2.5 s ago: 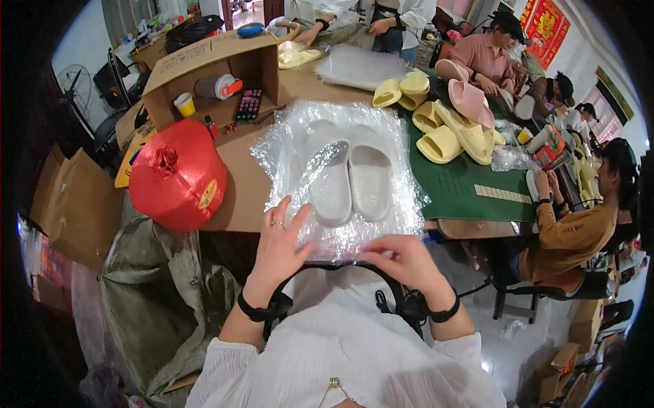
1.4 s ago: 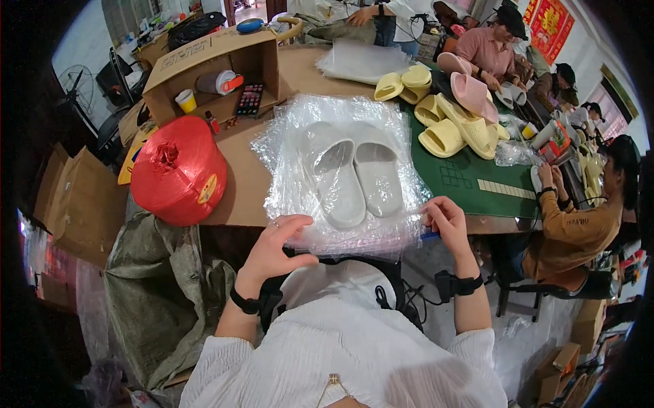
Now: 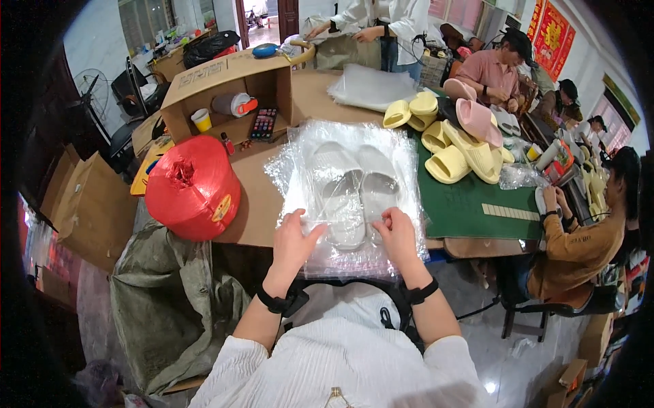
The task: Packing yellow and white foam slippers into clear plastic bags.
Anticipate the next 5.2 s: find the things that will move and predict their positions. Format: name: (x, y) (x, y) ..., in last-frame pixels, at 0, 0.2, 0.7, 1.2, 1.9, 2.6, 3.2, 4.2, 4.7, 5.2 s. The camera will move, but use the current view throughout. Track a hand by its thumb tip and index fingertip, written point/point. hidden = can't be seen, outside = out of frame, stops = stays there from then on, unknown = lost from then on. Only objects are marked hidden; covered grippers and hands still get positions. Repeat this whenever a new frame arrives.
bagged pair of white slippers: (350, 192) (353, 190) (356, 184) (357, 179) (330, 179) hidden hidden hidden hidden hidden
pair of white foam slippers: (541, 201) (541, 201) (541, 201) (541, 201) (541, 201) (541, 201) (541, 201) (541, 201) (541, 201) (486, 220)
left hand: (322, 227)/(303, 215) (340, 225)/(314, 208) (345, 208)/(326, 195) (335, 216)/(335, 214) (309, 239)/(304, 217) (194, 318)/(193, 319) (185, 283)/(179, 285) (337, 238)/(336, 215) stops
right hand: (375, 225)/(386, 218) (375, 226)/(386, 219) (378, 223)/(388, 218) (386, 222)/(418, 201) (372, 251)/(380, 223) (390, 234)/(395, 224) (377, 239)/(384, 231) (374, 240)/(382, 232) (438, 191)/(446, 186) (491, 218)/(507, 211)

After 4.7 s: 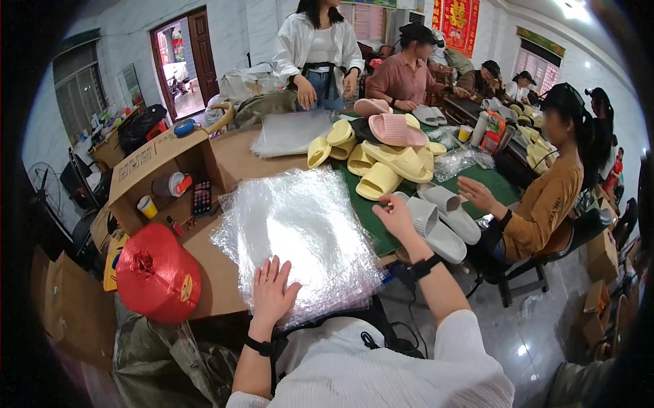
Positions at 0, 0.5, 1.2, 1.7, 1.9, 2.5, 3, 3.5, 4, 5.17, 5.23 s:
pair of white foam slippers: (441, 220) (432, 217) (418, 234) (411, 229) (338, 231) (311, 254) (311, 254) (311, 254) (310, 254) (386, 241) (403, 246)
right hand: (375, 209)/(382, 202) (437, 212)/(451, 199) (421, 234)/(430, 229) (416, 239)/(423, 238) (355, 245)/(361, 230) (312, 258)/(320, 250) (313, 259)/(321, 251) (311, 259)/(320, 251) (310, 258)/(321, 252) (397, 253)/(404, 253) (414, 257)/(421, 256)

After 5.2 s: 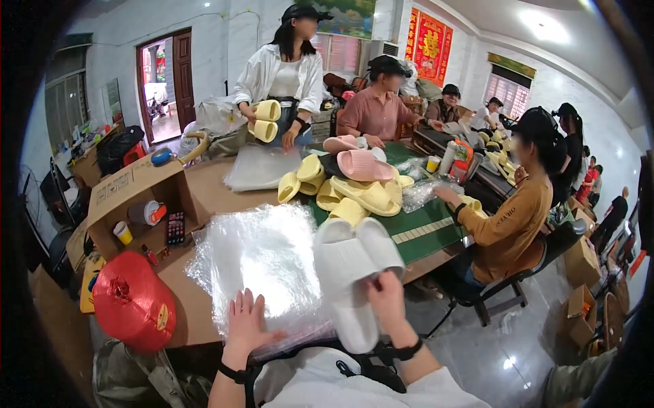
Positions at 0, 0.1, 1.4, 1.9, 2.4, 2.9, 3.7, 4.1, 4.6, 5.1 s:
pair of white foam slippers: (356, 273) (372, 277) (375, 292) (333, 319) (338, 322) (277, 270) (266, 272) (266, 272) (268, 274) (275, 272)
clear plastic bag: (266, 273) (266, 273) (253, 288) (242, 283) (245, 283) (240, 288) (259, 281) (279, 277) (288, 278) (266, 281)
left hand: (285, 335)/(258, 297) (285, 334)/(262, 297) (271, 299)/(273, 296) (276, 295)/(283, 289) (305, 316)/(312, 298) (306, 337)/(320, 322) (230, 314)/(214, 303) (234, 328)/(223, 320) (224, 331)/(224, 332) (221, 313)/(227, 312)
right hand: (367, 284)/(374, 284) (383, 288)/(391, 287) (385, 305)/(384, 292) (358, 326)/(352, 314) (343, 327)/(350, 320) (281, 282)/(285, 279) (330, 321)/(327, 323) (315, 299)/(322, 290) (328, 297)/(326, 295) (347, 269)/(344, 267)

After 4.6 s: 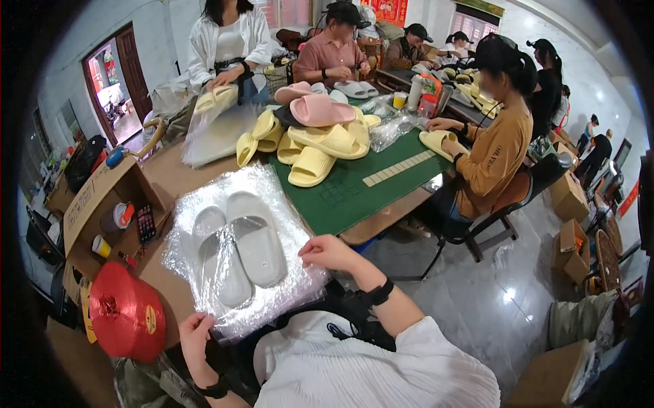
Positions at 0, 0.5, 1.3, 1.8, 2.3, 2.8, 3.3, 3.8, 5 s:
pair of white foam slippers: (238, 248) (241, 245) (248, 239) (242, 245) (242, 247) (227, 227) (156, 267) outside hidden
clear plastic bag: (243, 251) (240, 248) (247, 240) (243, 246) (242, 247) (227, 229) (152, 274) outside hidden
left hand: (210, 319)/(211, 319) (199, 302)/(204, 299) (216, 304)/(216, 303) (221, 298)/(218, 296) (231, 301)/(226, 297) (244, 295)/(235, 275) (196, 330)/(182, 316) outside (186, 359)/(167, 344)
right hand: (302, 258)/(301, 256) (314, 225)/(311, 223) (315, 239)/(313, 234) (300, 242)/(307, 231) (283, 263)/(299, 247) (281, 279)/(289, 246) (290, 268)/(286, 241) (289, 269)/(286, 248) (277, 282)/(278, 260)

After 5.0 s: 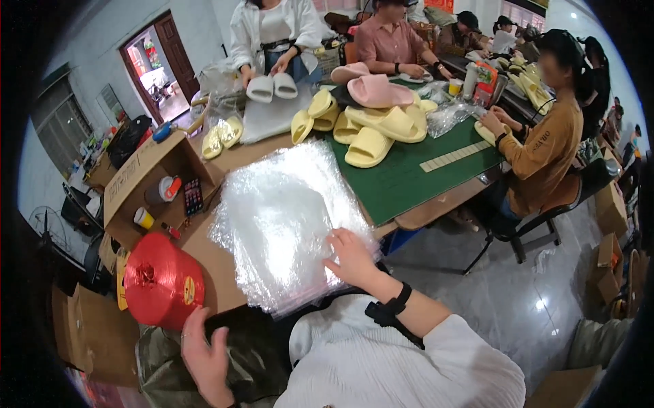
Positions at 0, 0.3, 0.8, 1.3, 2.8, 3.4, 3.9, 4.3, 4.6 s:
pair of yellow foam slippers: (362, 140) (362, 140) (362, 140) (361, 140) (327, 212) (306, 208) (298, 211) (304, 211) (304, 227)
left hand: (221, 330)/(204, 313) (298, 266)/(280, 237) (300, 263)/(281, 238) (303, 264)/(285, 240) stops
right hand: (326, 261)/(330, 239) (324, 262)/(328, 241) (353, 187)/(359, 179) (374, 160)/(386, 132) (301, 246)/(300, 223) (320, 206)/(327, 200) (300, 213)/(304, 207) (303, 209)/(306, 200) (301, 220)/(313, 213)

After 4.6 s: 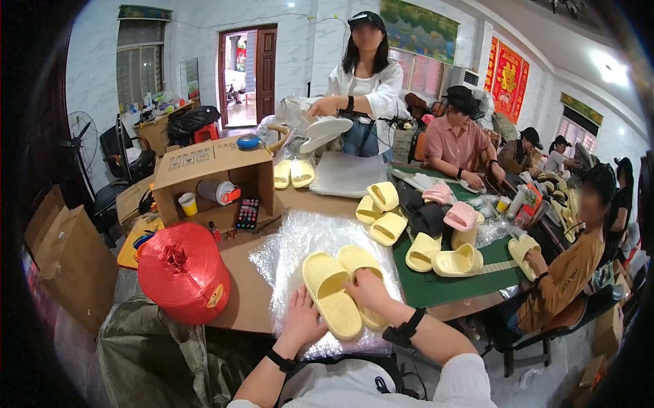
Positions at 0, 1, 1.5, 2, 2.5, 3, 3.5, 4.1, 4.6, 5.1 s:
pair of yellow foam slippers: (345, 289) (344, 288) (345, 288) (343, 287) (344, 287) (344, 287) (347, 285) (346, 286) (344, 288) (361, 280)
right hand: (345, 282)/(357, 279) (342, 289)/(355, 288) (342, 289)/(355, 288) (342, 289)/(354, 287) (342, 289)/(354, 287) (343, 288)/(354, 287) (346, 287)/(359, 286) (335, 308)/(339, 281) (337, 296)/(355, 284) (356, 275)/(366, 276)

